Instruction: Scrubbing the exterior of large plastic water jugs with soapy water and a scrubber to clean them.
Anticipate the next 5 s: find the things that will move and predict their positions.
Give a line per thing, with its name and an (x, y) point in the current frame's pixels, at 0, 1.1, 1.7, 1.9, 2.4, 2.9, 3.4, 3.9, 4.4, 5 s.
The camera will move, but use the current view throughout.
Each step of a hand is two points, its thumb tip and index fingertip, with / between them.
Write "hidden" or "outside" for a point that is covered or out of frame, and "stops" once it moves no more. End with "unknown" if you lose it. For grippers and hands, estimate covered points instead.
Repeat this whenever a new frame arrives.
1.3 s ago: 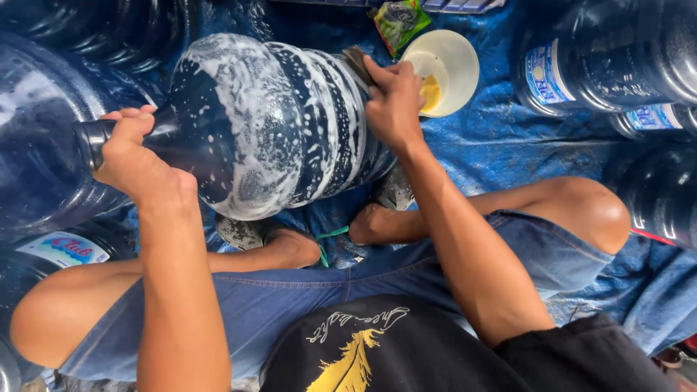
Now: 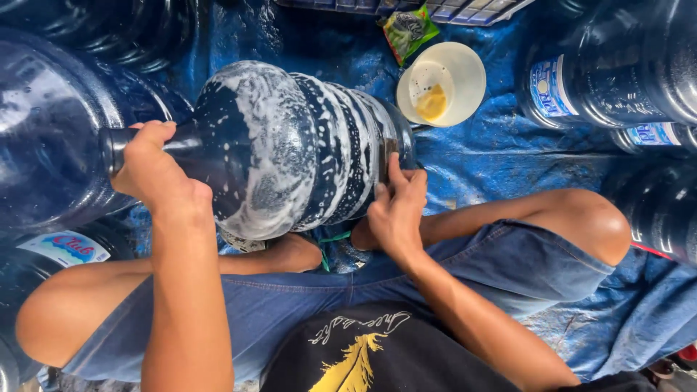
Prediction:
soapy blue water jug: (285, 149) (270, 129) (271, 129) (276, 129) (277, 130) (295, 145) (274, 117) (268, 118) (270, 117) (276, 118)
dark scrubbing pad: (390, 156) (379, 123) (378, 81) (389, 139) (394, 125) (377, 90) (390, 105) (398, 102) (398, 121) (394, 153)
left hand: (158, 131)/(142, 126) (149, 122)/(134, 118) (148, 117)/(139, 112) (153, 121)/(142, 114) (157, 118)/(140, 112) (206, 143)/(170, 112) (152, 107)/(134, 107) (147, 110)/(129, 109) (144, 120)/(129, 137) (152, 120)/(131, 142)
right hand: (389, 184)/(392, 148) (379, 153)/(381, 114) (399, 115)/(384, 76) (399, 174)/(392, 134) (405, 161)/(395, 121) (397, 110)/(382, 84) (389, 144)/(390, 103) (398, 143)/(403, 101) (380, 152)/(401, 118) (378, 176)/(399, 144)

